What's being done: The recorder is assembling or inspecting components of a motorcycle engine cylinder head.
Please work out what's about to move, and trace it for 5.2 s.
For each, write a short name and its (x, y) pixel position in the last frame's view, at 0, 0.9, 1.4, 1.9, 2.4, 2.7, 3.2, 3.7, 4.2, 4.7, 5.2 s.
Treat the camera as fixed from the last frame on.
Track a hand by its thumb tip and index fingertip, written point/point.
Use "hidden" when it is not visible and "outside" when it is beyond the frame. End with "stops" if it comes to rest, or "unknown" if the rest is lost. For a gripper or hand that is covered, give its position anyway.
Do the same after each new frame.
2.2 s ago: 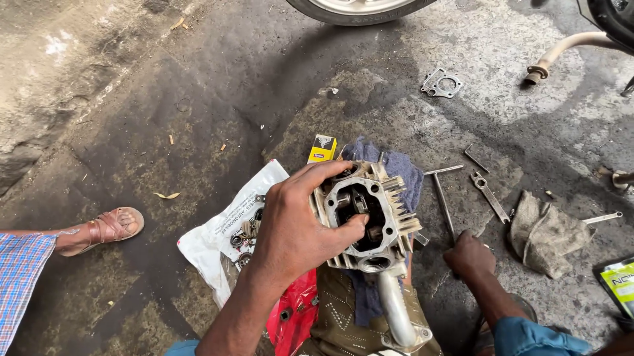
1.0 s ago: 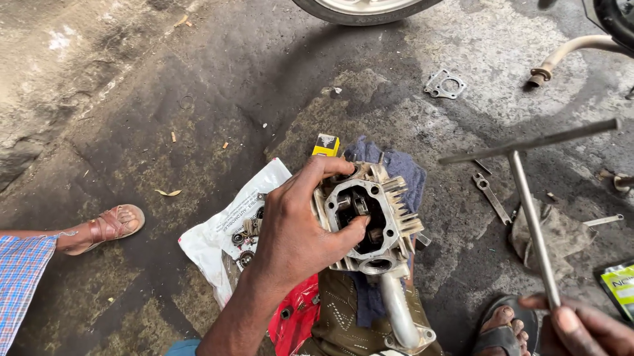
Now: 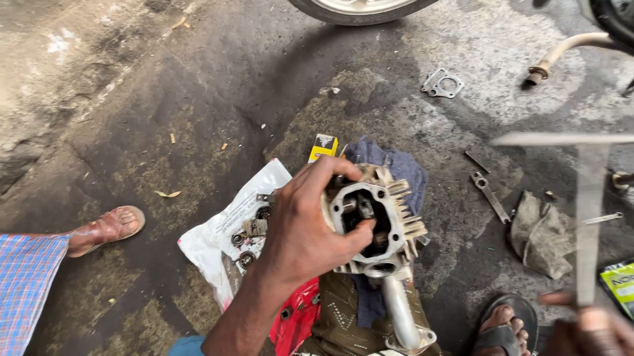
metal cylinder head with intake pipe: (369, 223) (376, 224) (374, 220) (382, 223) (379, 222) (379, 223) (375, 223) (375, 221) stops
T-handle socket wrench: (588, 227) (537, 238) (511, 238) (414, 185) (401, 183) (406, 149) (394, 140) (393, 140) (392, 139) (389, 137) (394, 132)
left hand: (367, 219)/(350, 177) (373, 226)/(356, 202) (374, 219)/(358, 197) (370, 220)/(374, 180) (367, 214)/(374, 179) (371, 220)/(381, 183) (370, 219)/(379, 181) (367, 221)/(369, 195) (371, 222)/(370, 197) (370, 223)/(368, 191) (368, 222)/(365, 187)
right hand: (595, 316)/(564, 313) (542, 309)/(524, 304) (516, 313)/(495, 305) (397, 271)/(403, 228) (390, 255)/(397, 219) (391, 230)/(410, 237) (386, 223)/(407, 230) (387, 229)/(404, 230) (387, 232)/(407, 229) (385, 231)/(406, 232) (386, 227)/(405, 222)

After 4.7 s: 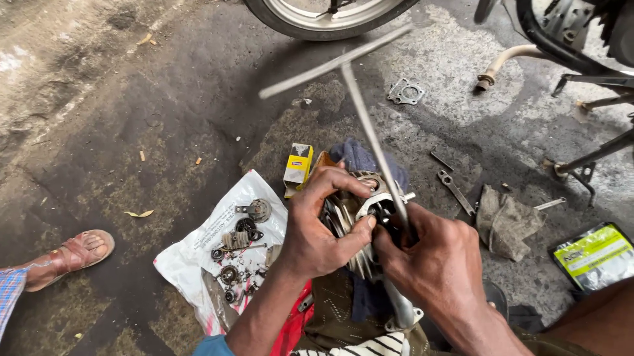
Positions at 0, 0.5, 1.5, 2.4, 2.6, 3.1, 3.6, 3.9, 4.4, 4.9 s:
metal cylinder head with intake pipe: (372, 220) (372, 220) (375, 216) (377, 219) (381, 220) (383, 214) (385, 216) (385, 215) (380, 216) (380, 219)
T-handle socket wrench: (374, 146) (379, 142) (379, 149) (394, 152) (421, 155) (521, 229) (494, 231) (520, 218) (489, 235) (474, 243)
left hand: (366, 224)/(362, 194) (364, 223)/(359, 190) (383, 226)/(370, 189) (381, 223)/(367, 184) (383, 224)/(364, 182) (384, 220)/(363, 177) (385, 221)/(364, 179) stops
right hand: (379, 231)/(397, 230) (379, 227)/(395, 222) (397, 232)/(398, 217) (410, 233)/(402, 212) (435, 238)/(424, 225) (540, 297)/(517, 279) (516, 290)/(498, 272) (526, 291)/(510, 273) (517, 289)/(505, 276) (508, 291)/(503, 279)

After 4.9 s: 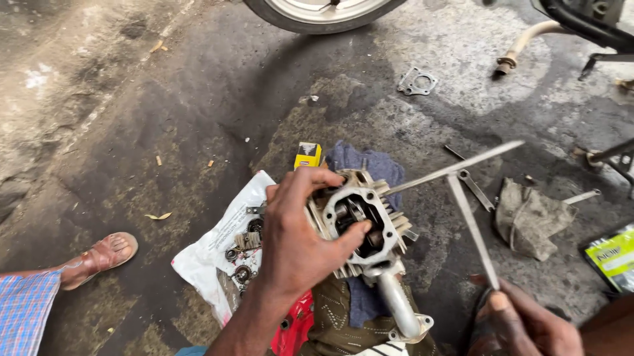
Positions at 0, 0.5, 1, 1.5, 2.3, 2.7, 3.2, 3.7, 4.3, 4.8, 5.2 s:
metal cylinder head with intake pipe: (359, 222) (361, 220) (356, 222) (349, 226) (360, 238) (361, 241) (360, 239) (365, 239) (345, 241) (336, 234) (328, 236)
T-handle socket wrench: (477, 239) (514, 217) (564, 203) (483, 233) (603, 212) (474, 234) (535, 209) (508, 206) (480, 201) (442, 209) (448, 220)
left hand: (363, 226)/(336, 184) (361, 224)/(332, 182) (356, 223)/(325, 183) (355, 224)/(325, 184) (361, 227)/(330, 188) (364, 231)/(332, 192) (365, 229)/(332, 190) (368, 229)/(337, 191) (352, 233)/(321, 189) (343, 236)/(313, 190) (333, 240)/(307, 191)
right hand: (511, 291)/(508, 278) (514, 283)/(500, 273) (530, 278)/(509, 262) (513, 277)/(496, 268) (531, 280)/(518, 271) (519, 278)/(504, 265) (536, 278)/(531, 270) (503, 291)/(494, 274) (489, 245)/(472, 241) (443, 219)/(450, 217) (438, 200)/(443, 191)

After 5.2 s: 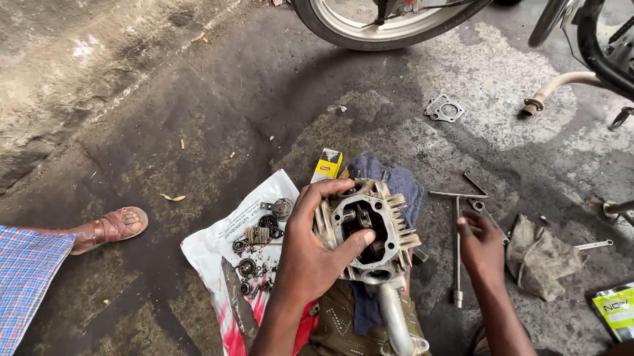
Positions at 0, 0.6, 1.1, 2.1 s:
metal cylinder head with intake pipe: (365, 231) (360, 228) (339, 228) (374, 236)
left hand: (369, 236)/(350, 187) (361, 235)/(343, 186) (323, 226)/(329, 182) (389, 251)/(328, 193)
right hand: (460, 222)/(465, 214) (449, 257)/(446, 243) outside (411, 283)/(411, 225)

